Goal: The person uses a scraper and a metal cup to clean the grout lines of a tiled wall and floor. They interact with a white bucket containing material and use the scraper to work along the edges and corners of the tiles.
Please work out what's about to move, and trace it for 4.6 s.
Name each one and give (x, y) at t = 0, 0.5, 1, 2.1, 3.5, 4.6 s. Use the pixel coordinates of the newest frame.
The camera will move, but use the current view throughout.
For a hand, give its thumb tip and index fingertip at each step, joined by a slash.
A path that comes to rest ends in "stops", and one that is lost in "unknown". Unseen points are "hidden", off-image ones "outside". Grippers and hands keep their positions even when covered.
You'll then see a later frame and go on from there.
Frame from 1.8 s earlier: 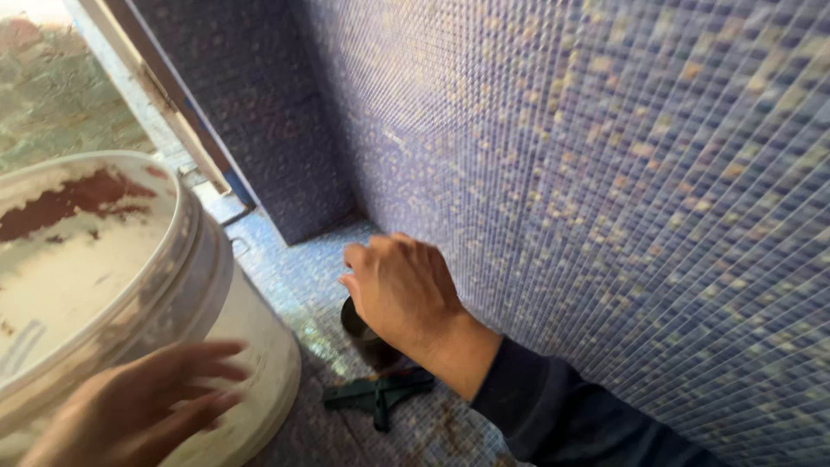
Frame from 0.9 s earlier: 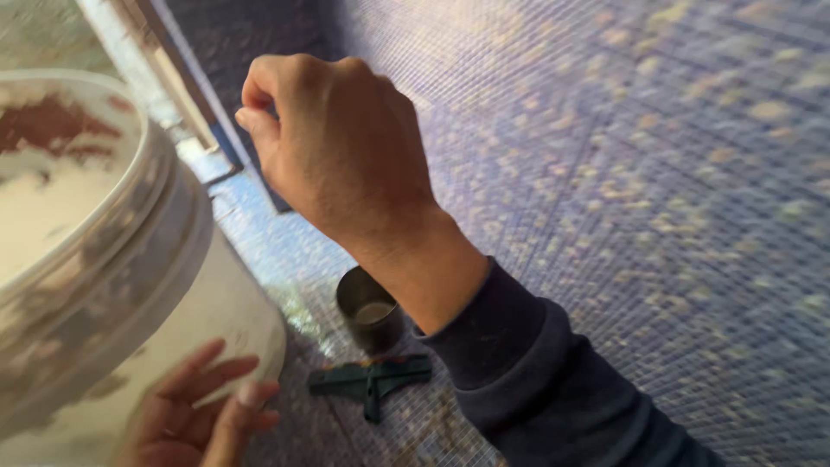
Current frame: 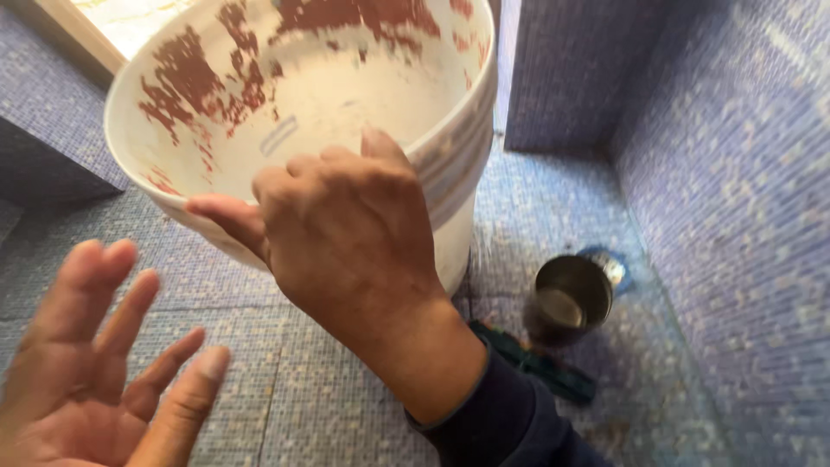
metal cup: (568, 301) (568, 301) (568, 301) (555, 267) (352, 345) outside
dark green squeegee scraper: (538, 366) (538, 366) (538, 366) (538, 366) outside outside
left hand: (212, 365)/(90, 269) outside (267, 329)/(176, 220) (336, 247)/(240, 178) (364, 395)/(315, 299) outside
right hand: (181, 209)/(294, 238) (217, 251)/(329, 263) (259, 185)/(319, 174) (518, 290)/(537, 287) outside/(398, 438) outside

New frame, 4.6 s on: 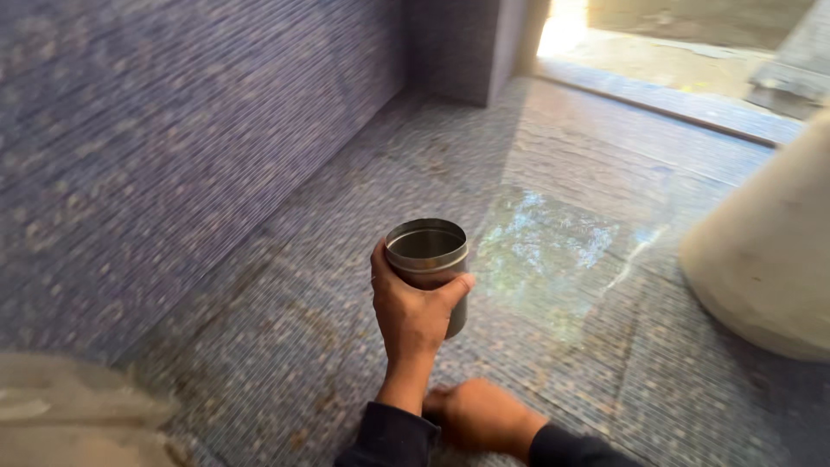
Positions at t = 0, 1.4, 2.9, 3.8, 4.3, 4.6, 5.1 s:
metal cup: (429, 270) (267, 307) (258, 287) (392, 288) (399, 290) (358, 294) (365, 287)
dark green squeegee scraper: (432, 413) (305, 391) (373, 264) (451, 328) (640, 323) (405, 298) (537, 253)
left hand: (470, 275)/(390, 235) (279, 268)/(257, 295) (296, 283)/(229, 289) (436, 305)/(365, 278) (443, 308)/(375, 279) (402, 307)/(327, 289) (409, 305)/(337, 278)
right hand: (441, 432)/(434, 417) (345, 394)/(331, 384) (386, 281)/(390, 278) (462, 338)/(464, 320) (630, 321)/(651, 334) (419, 310)/(417, 293) (541, 260)/(559, 266)

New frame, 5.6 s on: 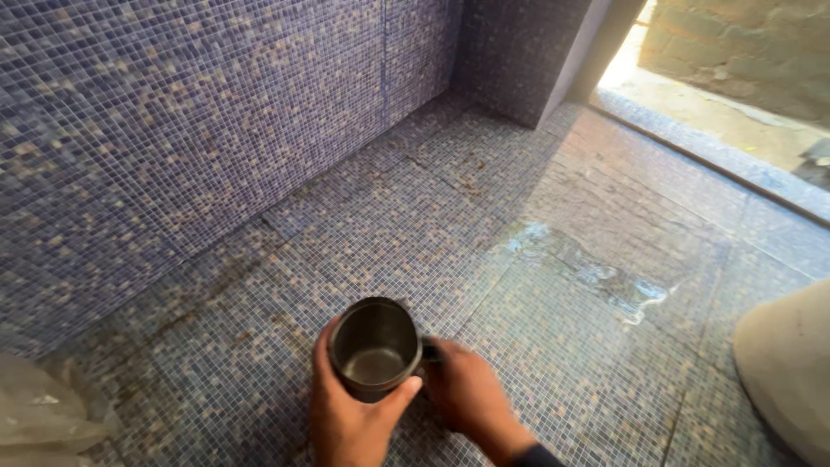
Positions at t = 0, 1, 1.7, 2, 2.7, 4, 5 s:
metal cup: (375, 349) (504, 332) (538, 283) (465, 198) (427, 206) (282, 157) (350, 201)
dark green squeegee scraper: (427, 353) (552, 343) (674, 368) (619, 335) (517, 273) (239, 250) (506, 202)
left hand: (415, 374)/(335, 313) (590, 379)/(525, 293) (582, 288)/(513, 232) (496, 198)/(429, 158) (444, 196)/(382, 171) (302, 139)/(212, 111) (375, 183)/(308, 163)
right hand: (443, 360)/(440, 340) (553, 346)/(564, 346) (640, 370)/(641, 359) (474, 285)/(476, 273) (512, 283)/(520, 289) (311, 263)/(315, 256) (496, 200)/(509, 209)

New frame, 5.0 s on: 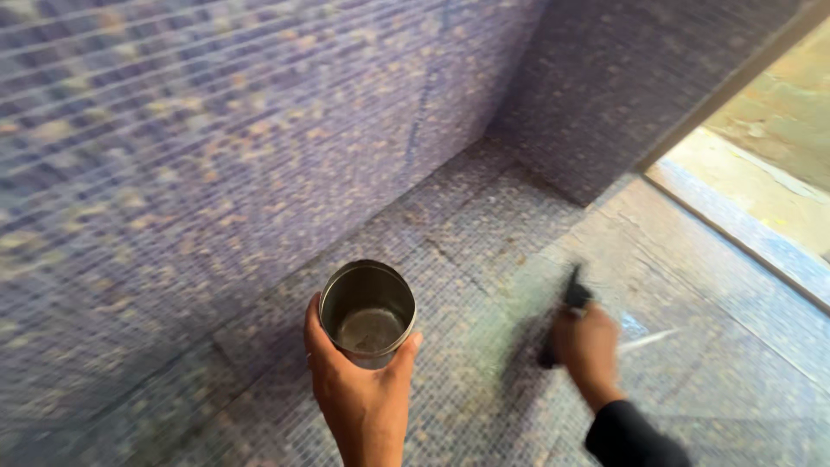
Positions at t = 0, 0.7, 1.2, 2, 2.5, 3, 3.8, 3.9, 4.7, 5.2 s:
metal cup: (368, 314) (423, 333) stops
dark green squeegee scraper: (568, 309) (701, 465) outside hidden hidden hidden hidden hidden hidden hidden
left hand: (419, 333)/(317, 293) (587, 377)/(541, 312) outside unknown
right hand: (556, 305)/(570, 316) (684, 444)/outside outside unknown

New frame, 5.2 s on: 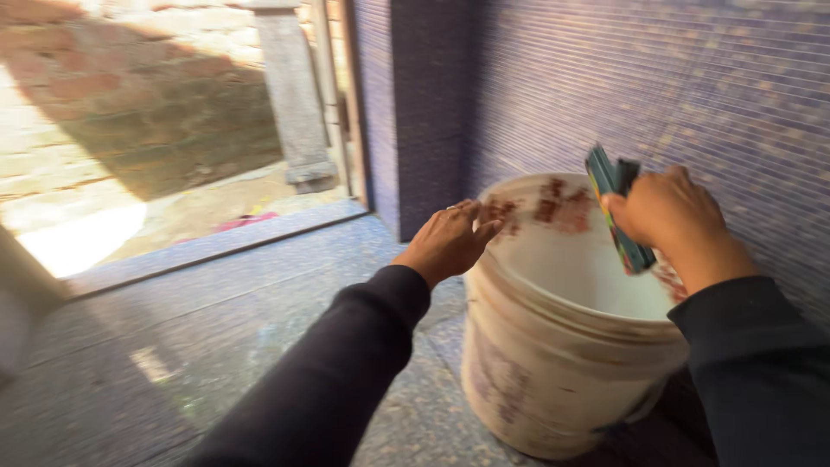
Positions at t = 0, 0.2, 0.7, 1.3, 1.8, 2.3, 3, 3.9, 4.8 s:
metal cup: outside outside outside outside outside (61, 367) (529, 230) hidden (531, 325)
dark green squeegee scraper: (615, 208) (486, 176) (77, 365) outside outside (306, 273) (590, 209) (621, 290) (600, 275)
left hand: (492, 215)/(475, 211) (400, 208)/(387, 204) outside outside outside (34, 430)/outside (552, 223)/(530, 221) (527, 425)/(525, 414) (542, 320)/(534, 300)
right hand: (603, 203)/(642, 200) (474, 176)/(510, 188) (52, 374)/(109, 361) outside outside (294, 292)/(322, 289) (581, 204)/(587, 186) (614, 271)/(621, 266) (618, 252)/(612, 250)

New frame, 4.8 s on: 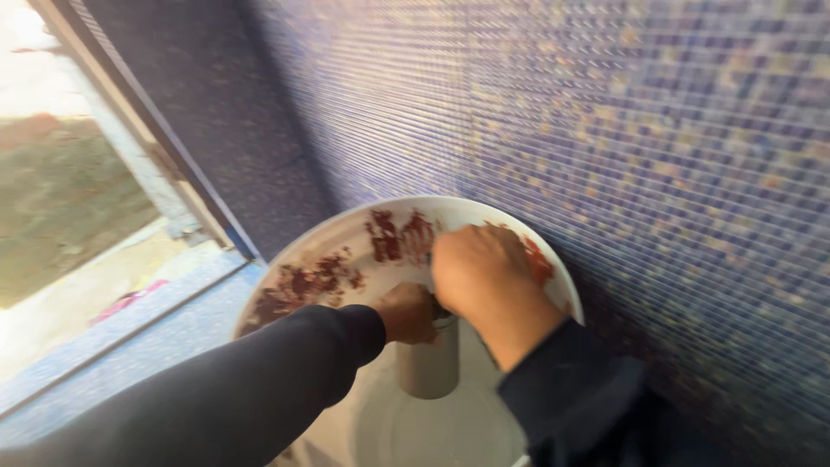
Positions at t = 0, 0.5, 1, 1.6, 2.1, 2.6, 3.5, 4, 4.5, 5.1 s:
metal cup: (428, 348) (361, 238) outside hidden hidden hidden hidden hidden hidden hidden
dark green squeegee scraper: (447, 309) (472, 293) (384, 248) outside outside outside outside hidden outside outside
left hand: (433, 345)/(421, 321) (370, 228)/(352, 227) outside unknown
right hand: (459, 275)/(456, 271) (463, 280)/(478, 265) (353, 271)/(379, 245) outside unknown

